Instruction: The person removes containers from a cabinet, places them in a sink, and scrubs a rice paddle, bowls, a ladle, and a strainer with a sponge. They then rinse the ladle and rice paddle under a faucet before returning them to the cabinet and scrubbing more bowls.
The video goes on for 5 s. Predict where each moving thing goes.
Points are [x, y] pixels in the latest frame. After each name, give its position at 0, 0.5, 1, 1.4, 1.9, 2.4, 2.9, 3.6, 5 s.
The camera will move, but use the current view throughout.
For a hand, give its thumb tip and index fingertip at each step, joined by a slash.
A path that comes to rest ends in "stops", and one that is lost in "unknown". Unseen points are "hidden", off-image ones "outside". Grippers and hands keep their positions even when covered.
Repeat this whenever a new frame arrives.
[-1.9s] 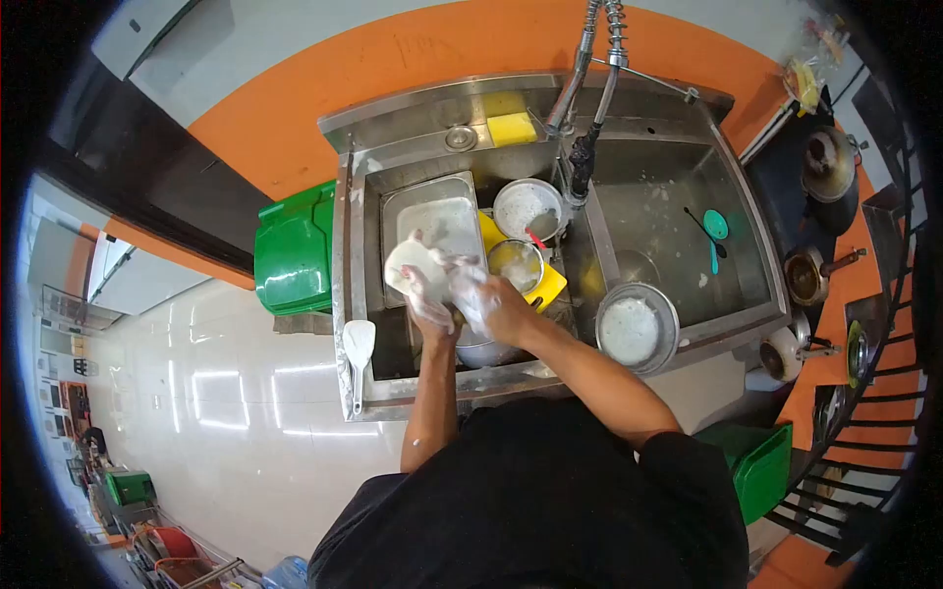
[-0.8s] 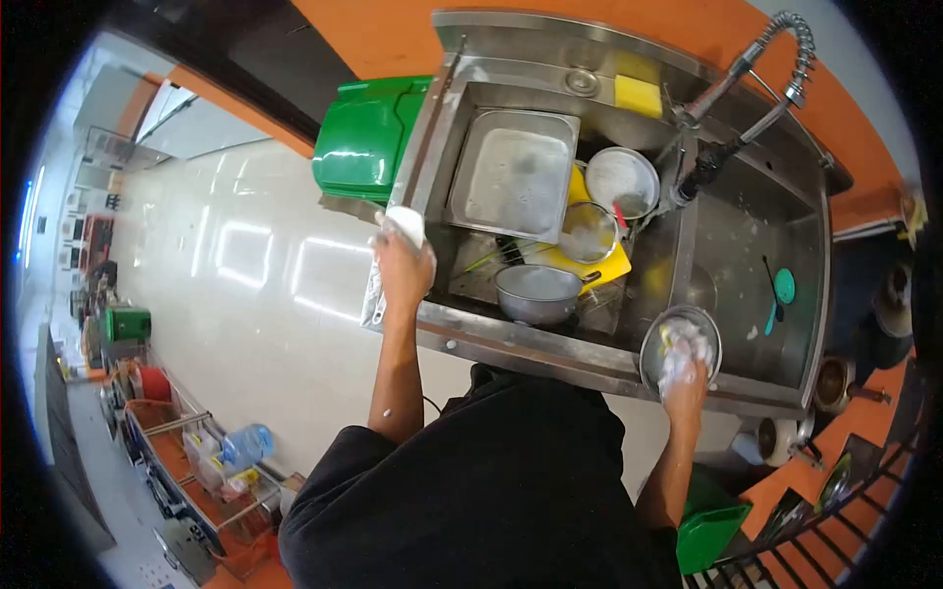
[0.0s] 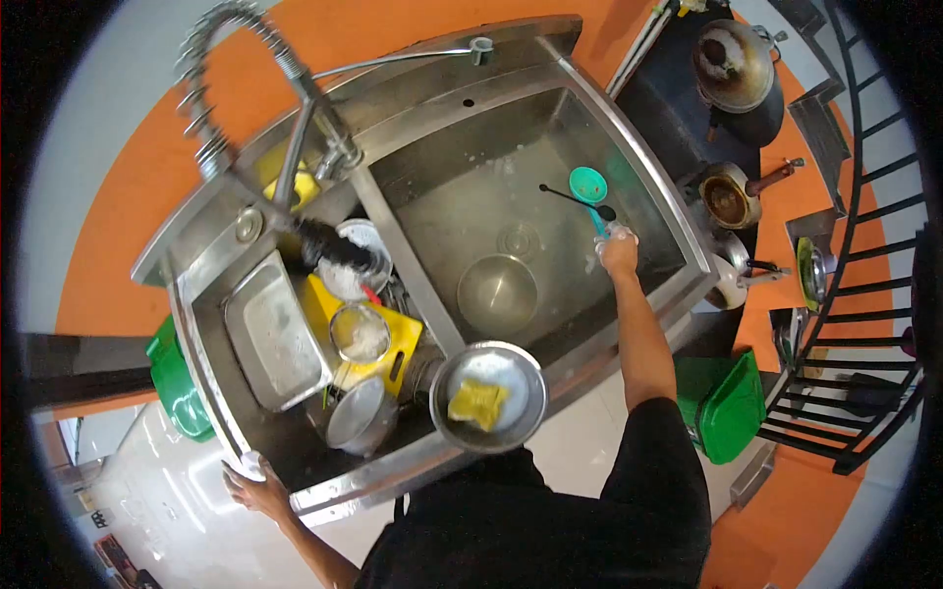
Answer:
yellow sponge: [479, 403] [479, 403] [479, 403] [479, 403] [470, 392] [455, 401] [324, 362] [290, 359] [263, 398]
teal plastic ladle: [589, 190] [552, 234] [537, 238] [368, 319] [336, 390] [336, 406] [331, 408] [316, 404] [333, 408]
left hand: [263, 455]/[225, 457] [369, 398]/[354, 382] [350, 413]/[337, 397] [332, 369]/[330, 335] [309, 391]/[324, 390] [298, 404]/[324, 398] [293, 393]/[330, 394] [276, 393]/[318, 392] [291, 389]/[304, 373]
right hand: [603, 232]/[609, 227] [557, 238]/[566, 231] [546, 230]/[543, 243] [394, 370]/[396, 350] [481, 412]/[473, 395] [452, 423]/[447, 399] [328, 381]/[322, 376] [294, 380]/[293, 373] [251, 406]/[258, 389]

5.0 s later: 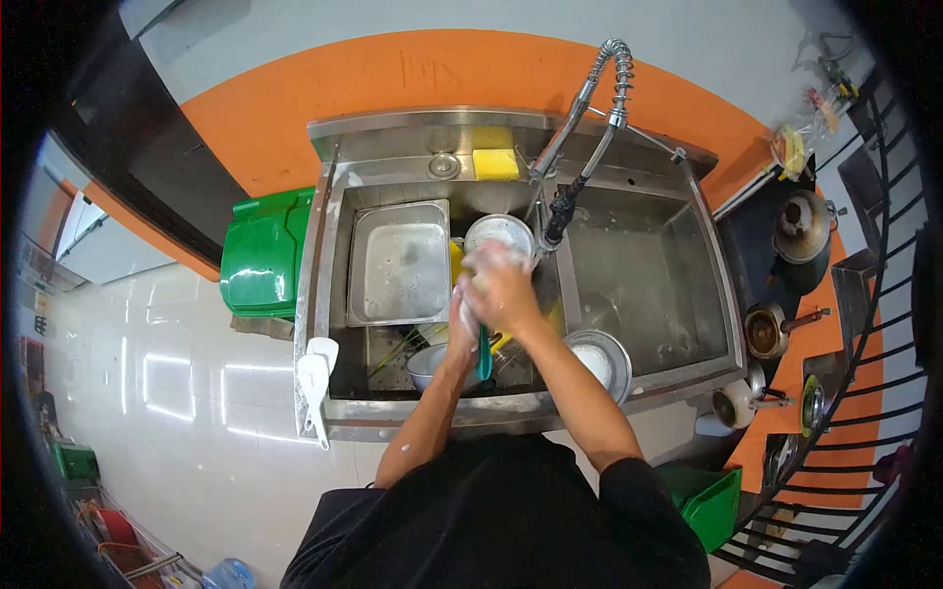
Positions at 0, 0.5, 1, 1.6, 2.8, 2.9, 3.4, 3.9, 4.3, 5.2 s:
yellow sponge: [471, 269] [455, 294] [455, 306] [445, 309] [439, 289] [433, 296] [475, 311] [461, 304] [466, 323] [430, 237]
teal plastic ladle: [482, 324] [463, 272] [454, 268] [459, 268] [457, 248] [448, 250] [429, 276] [429, 282] [414, 266] [460, 296]
left hand: [472, 285]/[479, 283] [432, 274]/[453, 273] [424, 270]/[438, 265] [423, 279]/[435, 274] [415, 275]/[437, 266] [406, 270]/[427, 264] [428, 274]/[427, 272] [437, 287]/[439, 290] [423, 279]/[425, 277] [455, 302]/[456, 292]
right hand: [488, 260]/[491, 255] [467, 316]/[461, 294] [465, 320]/[458, 298] [453, 300]/[448, 287] [450, 269]/[451, 252] [446, 283]/[448, 265] [467, 313]/[471, 293] [457, 304]/[452, 286] [466, 328]/[463, 310] [446, 248]/[434, 231]

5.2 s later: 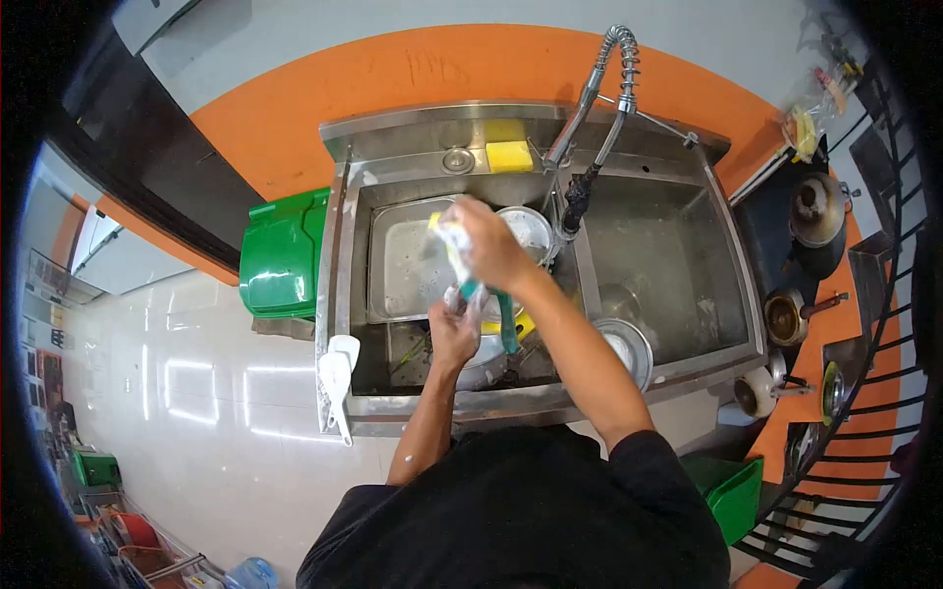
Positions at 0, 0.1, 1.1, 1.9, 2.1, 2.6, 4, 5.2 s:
yellow sponge: [446, 231] [466, 227] [483, 300] [602, 344] [590, 369] stops
teal plastic ladle: [479, 289] [467, 272] [434, 262] [455, 265] [483, 280] [510, 262] [526, 256] [538, 294]
black faucet spray head: [576, 202] [576, 202] [576, 202] [576, 202] [576, 202] [548, 204] [549, 230] [534, 256]
left hand: [474, 295]/[475, 285] [465, 292]/[464, 277] [418, 267]/[421, 259] [437, 265]/[440, 262] [461, 268]/[468, 265] [527, 260]/[495, 251] [536, 268]/[509, 245] [521, 295]/[517, 277]
right hand: [462, 241]/[450, 224] [471, 233]/[463, 219] [496, 316]/[488, 306] [603, 353]/[609, 341] [599, 341]/[609, 325] [528, 195]/[526, 195] [562, 187]/[556, 208] [554, 197]/[543, 228]

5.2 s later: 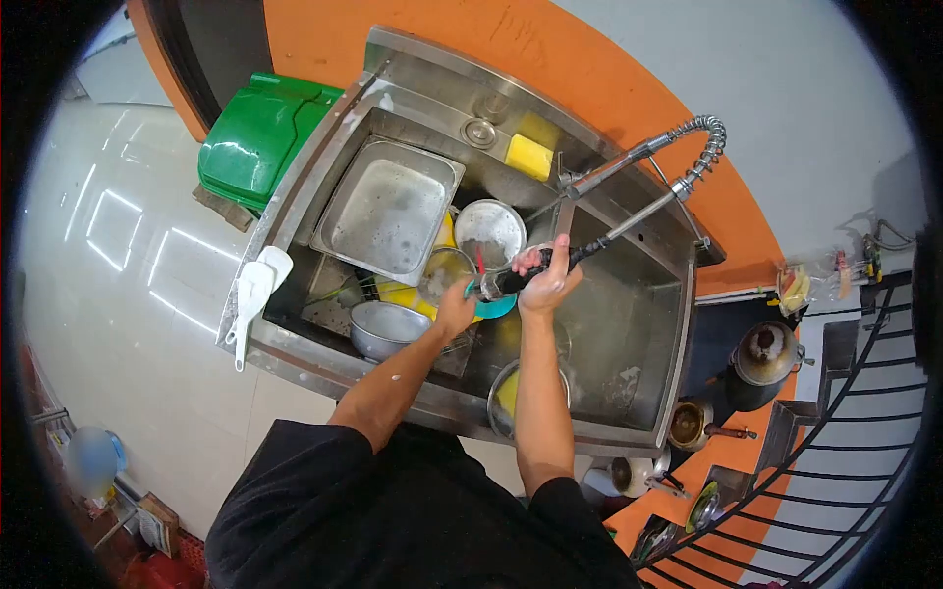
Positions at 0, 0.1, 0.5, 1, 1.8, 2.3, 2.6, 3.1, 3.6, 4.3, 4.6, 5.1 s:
teal plastic ladle: [494, 303] [487, 303] [485, 272] [465, 281] [448, 270] [454, 278] [476, 283] [463, 296] [439, 279] [440, 284] [370, 258] [277, 300]
black faucet spray head: [523, 274] [528, 274] [509, 292] [535, 270] [524, 288] [515, 273] [507, 275] [489, 269] [507, 270] [489, 280] [517, 265] [474, 255]
left hand: [477, 296]/[482, 276] [473, 293]/[481, 269] [479, 286]/[469, 254] [463, 277]/[459, 279] [446, 267]/[461, 266] [455, 269]/[470, 274] [465, 271]/[468, 255] [447, 279]/[439, 280] [433, 293]/[425, 250] [452, 297]/[433, 260] [381, 283]/[347, 255] [259, 316]/[253, 296]
right hand: [576, 231]/[547, 252] [589, 233]/[558, 252] [581, 239]/[549, 262] [598, 239]/[561, 253] [572, 237]/[544, 262] [593, 242]/[554, 251] [574, 230]/[544, 241] [567, 220]/[539, 234] [579, 224]/[549, 243] [566, 228]/[543, 248] [566, 214]/[545, 226] [563, 210]/[537, 232]

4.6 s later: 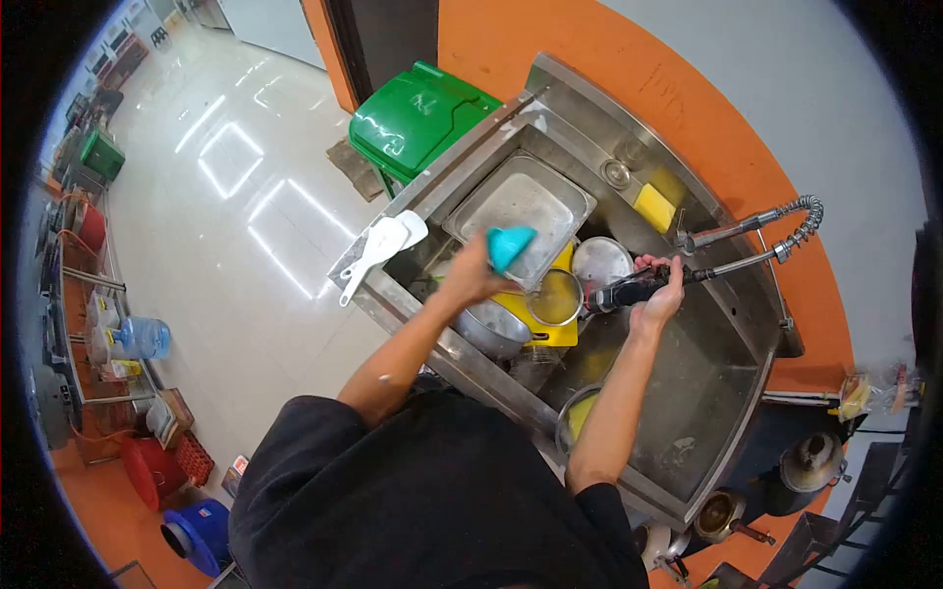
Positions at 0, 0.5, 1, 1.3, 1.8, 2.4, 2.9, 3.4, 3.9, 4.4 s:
white rice paddle: [387, 243] [397, 235] [518, 282] [534, 282] [529, 279] [559, 271] [564, 268] [543, 265] [545, 283] [544, 271]
white rice paddle: [376, 250] [385, 238] [507, 282] [523, 281] [533, 289] [544, 300] [541, 294] [550, 290] [542, 300] [545, 288]
teal plastic ladle: [507, 246] [406, 256] [505, 313] [518, 312] [528, 255] [536, 260] [541, 264] [517, 260] stops
black faucet spray head: [629, 290] [599, 268] [630, 281] [632, 295] [603, 282] [638, 281] [615, 294] [634, 291] [621, 282] [622, 290]
left hand: [510, 270]/[487, 237] [384, 263]/[385, 244] [495, 285]/[520, 273] [507, 284]/[535, 273] [524, 277]/[528, 269] [555, 288]/[560, 291] [555, 299]/[555, 295] [546, 293]/[557, 295] [538, 310]/[545, 307] [543, 302]/[555, 300]
right hand: [681, 257]/[661, 263] [680, 250]/[655, 263] [692, 266]/[670, 274] [692, 279]/[669, 288] [677, 263]/[655, 271] [695, 268]/[668, 275] [680, 264]/[656, 279] [693, 276]/[667, 284] [689, 261]/[661, 271] [693, 266]/[668, 279]

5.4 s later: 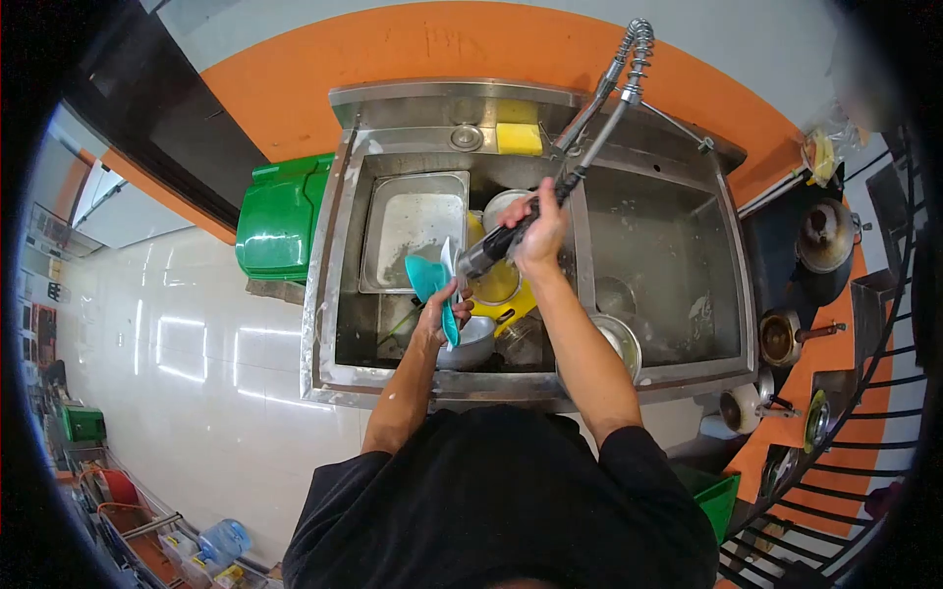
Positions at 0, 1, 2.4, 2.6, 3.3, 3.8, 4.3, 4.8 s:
white rice paddle: [449, 271] [446, 266] [469, 278] [468, 281] [485, 302] [481, 264] [451, 243] [400, 272]
white rice paddle: [455, 287] [461, 294] [462, 287] [464, 290] [478, 303] [479, 277] [472, 271] [426, 294]
teal plastic ladle: [430, 283] [427, 285] [443, 297] [450, 303] [475, 324] [459, 289] [436, 266] [388, 300]
black faucet spray head: [497, 243] [489, 229] [510, 232] [505, 247] [501, 250] [519, 246] [536, 227] [576, 187]
left hand: [449, 274]/[461, 278] [442, 281]/[474, 276] [461, 297]/[457, 286] [462, 300]/[458, 289] [471, 298]/[478, 278] [476, 296]/[476, 287] [477, 268]/[487, 265] [434, 290]/[433, 289]
right hand: [555, 177]/[535, 204] [552, 166]/[523, 196] [559, 168]/[539, 196] [545, 172]/[532, 202] [543, 178]/[528, 207] [557, 178]/[546, 205] [543, 198]/[541, 200] [650, 308]/[655, 308]

